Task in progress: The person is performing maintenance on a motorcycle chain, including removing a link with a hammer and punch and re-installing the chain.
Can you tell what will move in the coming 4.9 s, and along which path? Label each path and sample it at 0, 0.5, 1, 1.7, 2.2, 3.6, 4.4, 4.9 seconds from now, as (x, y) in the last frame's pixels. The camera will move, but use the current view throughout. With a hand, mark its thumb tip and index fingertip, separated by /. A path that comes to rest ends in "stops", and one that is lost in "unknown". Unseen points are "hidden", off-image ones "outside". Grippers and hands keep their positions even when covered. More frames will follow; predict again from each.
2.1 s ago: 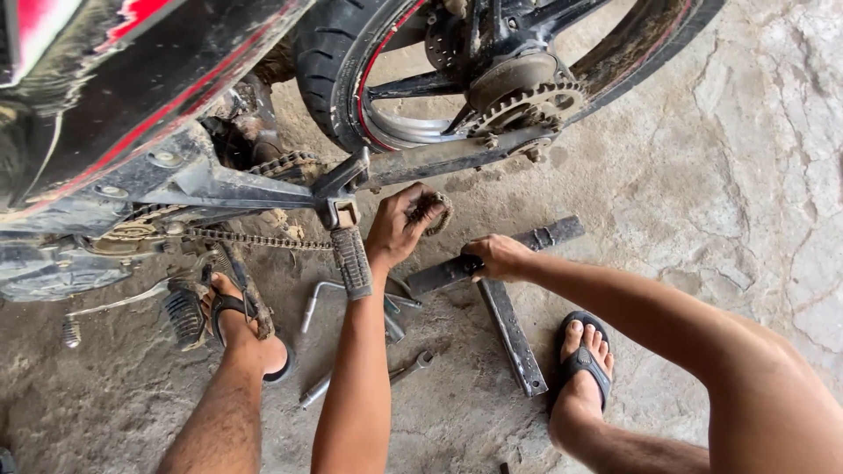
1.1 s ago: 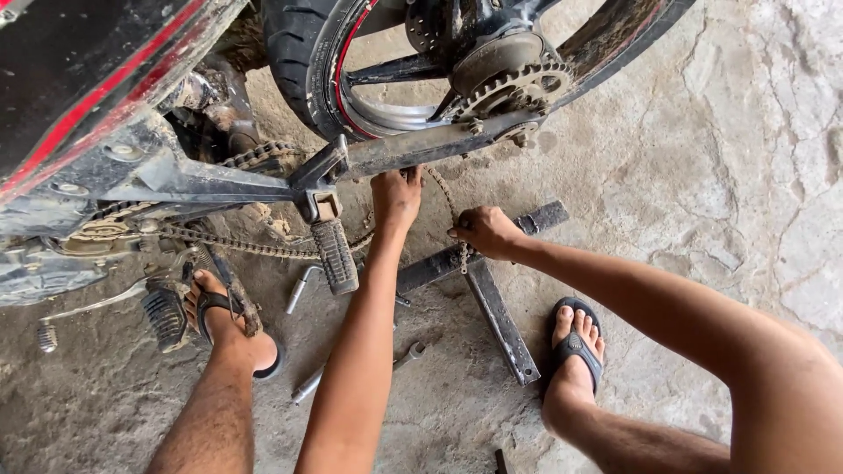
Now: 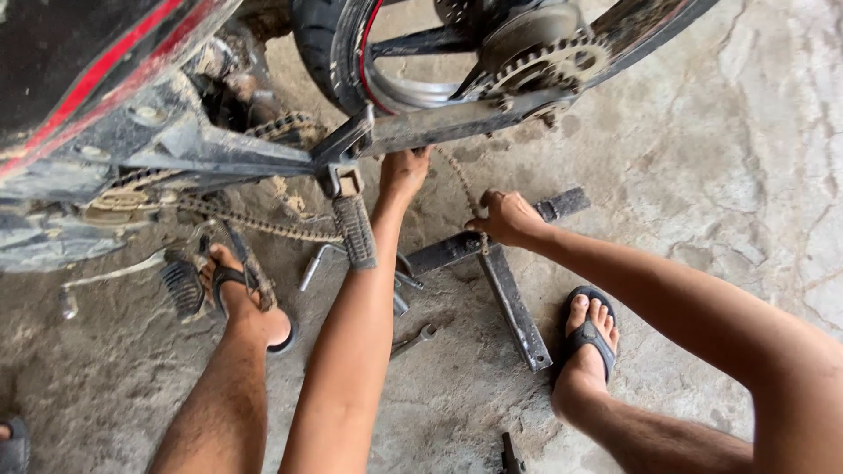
steel hammer with tubular handle: (398, 304) (398, 301) (417, 356) (552, 276) (527, 263) (529, 259) (527, 229) (522, 224)
left hand: (429, 140)/(432, 156) (445, 136)/(442, 158) (448, 136)/(443, 148) (437, 146)/(429, 145) (432, 152)/(422, 143) (431, 134)/(426, 151) stops
right hand: (470, 224)/(483, 211) (380, 324)/(372, 317) (398, 342)/(405, 314) (527, 287)/(544, 291) (519, 280)/(533, 282) (520, 273)/(538, 277) (499, 238)/(509, 238) (495, 233)/(507, 237)

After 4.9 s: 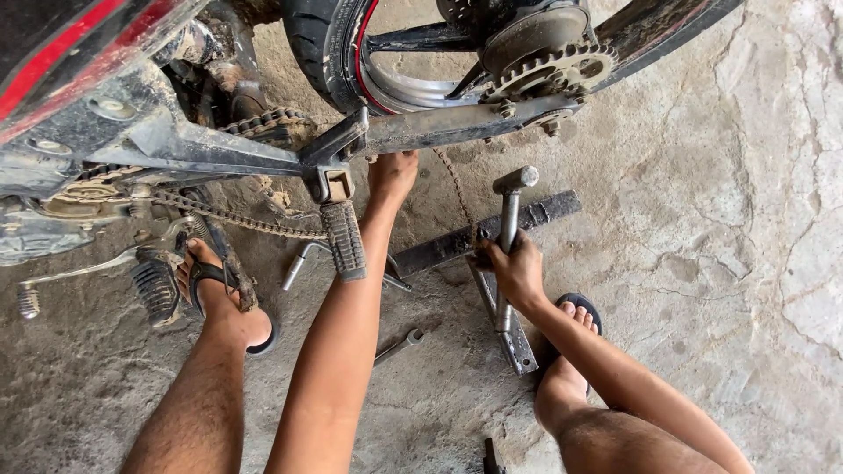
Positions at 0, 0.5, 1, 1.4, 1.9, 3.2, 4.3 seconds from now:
steel hammer with tubular handle: (508, 234) (503, 275) (510, 271) (508, 271) (595, 258) (658, 351) (658, 351)
motorcycle drive chain: (279, 229) (280, 229) (284, 235) (276, 229) (282, 222) (281, 248) (281, 248)
left hand: (419, 146)/(411, 160) (424, 143)/(415, 158) (422, 139)/(414, 157) (421, 137)/(413, 156) (419, 137)/(411, 158) (395, 340)/(396, 329) (485, 375)/(504, 370)
right hand: (481, 242)/(493, 247) (496, 292)/(511, 296) (503, 285)/(518, 293) (507, 293)/(517, 292) (587, 275)/(606, 283) (675, 358)/(680, 346) (519, 320)/(495, 359)

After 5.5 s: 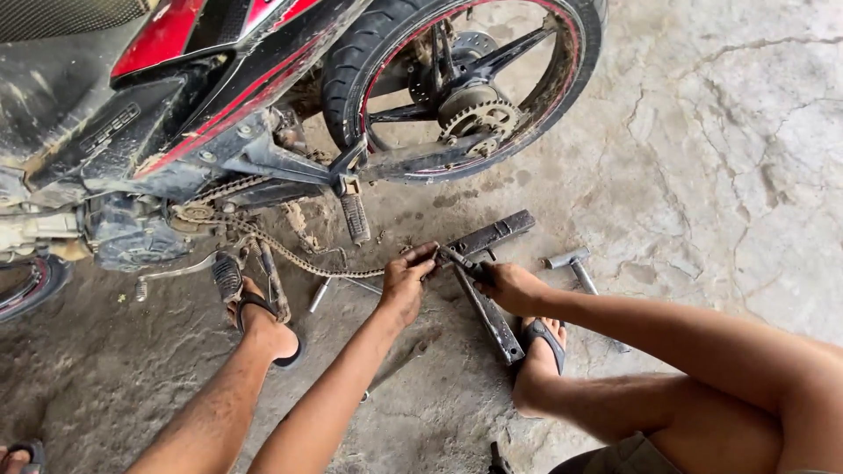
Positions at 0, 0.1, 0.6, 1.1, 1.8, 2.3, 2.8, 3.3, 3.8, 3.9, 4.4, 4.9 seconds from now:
motorcycle drive chain: (316, 271) (316, 269) (313, 267) (315, 264) (317, 259) (317, 259) (313, 260) (315, 228) (322, 229) (320, 226) (313, 231) (309, 239)
dark-handled pliers: (464, 263) (466, 264) (465, 264) (464, 268) (454, 269) (370, 260) (380, 245) (390, 230) (385, 233) (379, 231) hidden hidden
left hand: (433, 262)/(432, 242) (432, 257)/(427, 242) (437, 253)/(425, 242) (449, 258)/(432, 245) (465, 268)/(472, 263) (378, 259)/(369, 257) (386, 272)/(381, 261) (396, 211)/(382, 214) (399, 213)/(389, 211) (394, 212)/(381, 209) (364, 214)/(349, 220) (370, 222)/(357, 228)
right hand: (480, 284)/(487, 283) (479, 288)/(488, 284) (477, 283)/(477, 269) (476, 290)/(478, 276) (452, 267)/(464, 248) (440, 237)/(442, 236) (411, 248)/(412, 244) (420, 192)/(430, 189) (487, 240)/(486, 231) (485, 232)/(486, 224) (459, 198)/(465, 206) (448, 198)/(453, 208)

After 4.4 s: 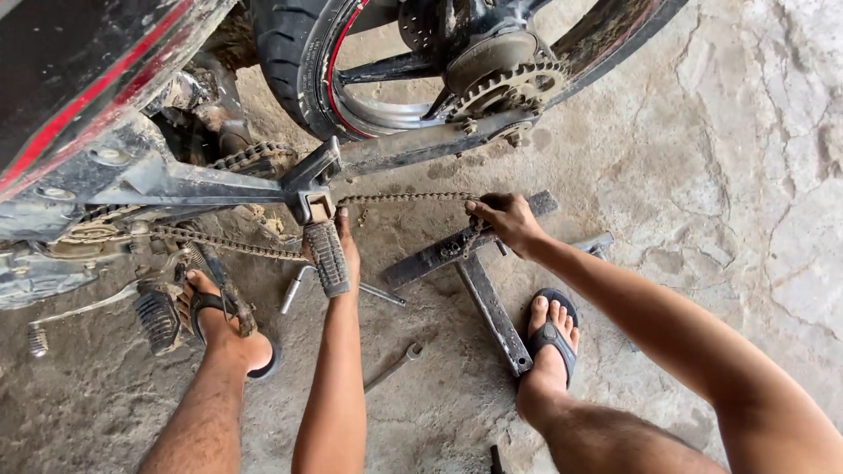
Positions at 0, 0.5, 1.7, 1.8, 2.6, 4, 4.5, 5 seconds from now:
left hand: (339, 216)/(319, 221) (347, 226)/(332, 228) (413, 247)/(423, 222) (411, 250)/(424, 225) (413, 238)/(418, 225) (409, 254)/(414, 232) stops
right hand: (464, 204)/(470, 212) (449, 206)/(455, 215) (442, 212)/(450, 215) (442, 217)/(452, 220) (512, 214)/(513, 228) (455, 256)/(457, 248) (466, 257)/(462, 253) (474, 257)/(468, 248)

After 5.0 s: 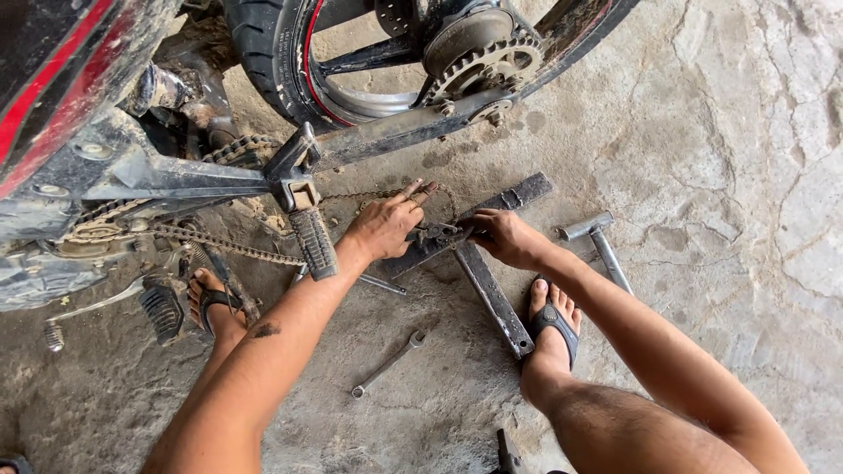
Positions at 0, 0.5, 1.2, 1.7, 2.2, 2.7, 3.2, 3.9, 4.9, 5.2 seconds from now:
steel hammer with tubular handle: (607, 254) (603, 249) (512, 263) (498, 261) (494, 256) (478, 254) (480, 250) (491, 251) (485, 251) (482, 253)
left hand: (406, 237)/(410, 218) (407, 235)/(411, 217) (401, 231)/(408, 217) (402, 223)/(410, 216) (399, 231)/(405, 219) (403, 233)/(407, 215) (405, 235)/(408, 215) (406, 236)/(412, 216) (401, 217)/(406, 215) (401, 215)/(406, 214)
right hand: (468, 239)/(462, 231) (583, 256)/(609, 246) (507, 277)/(515, 270) (493, 281)/(504, 259) (485, 268)/(500, 270) (449, 255)/(456, 255) (455, 253)/(460, 250) (468, 251)/(474, 249) (484, 276)/(497, 264) (487, 280)/(498, 268)

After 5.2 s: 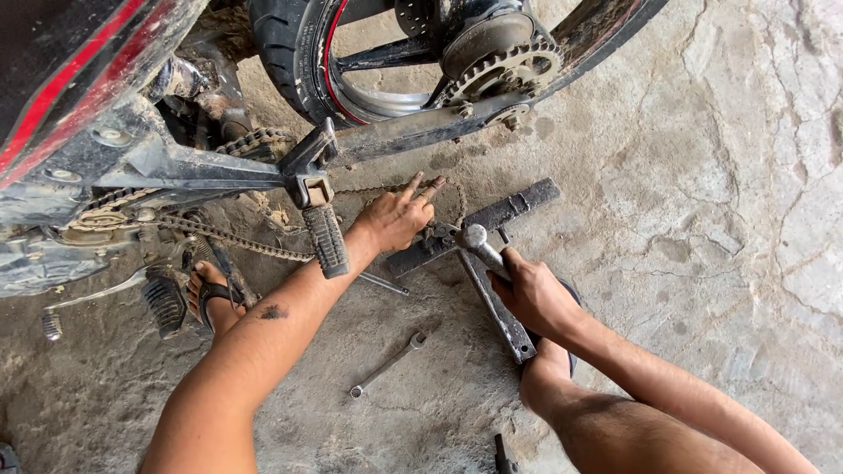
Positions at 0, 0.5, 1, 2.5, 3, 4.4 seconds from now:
steel hammer with tubular handle: (490, 258) (492, 259) (494, 253) (610, 263) stops
motorcycle drive chain: (277, 252) (274, 256) (269, 254) (254, 250) (263, 248) (260, 232)
dark-handled pliers: (432, 230) (431, 237) (422, 237) (424, 186) (432, 183) (454, 165)
left hand: (406, 217)/(411, 216) (404, 221)/(408, 218) (398, 224)/(407, 219) (420, 208)/(414, 196) (429, 198)/(424, 194) (444, 184)/(438, 178)
right hand: (492, 285)/(504, 273) (495, 288)/(506, 276) (496, 276)/(506, 263) (452, 238)/(448, 244) (451, 238)/(447, 250) (449, 215)/(458, 229)

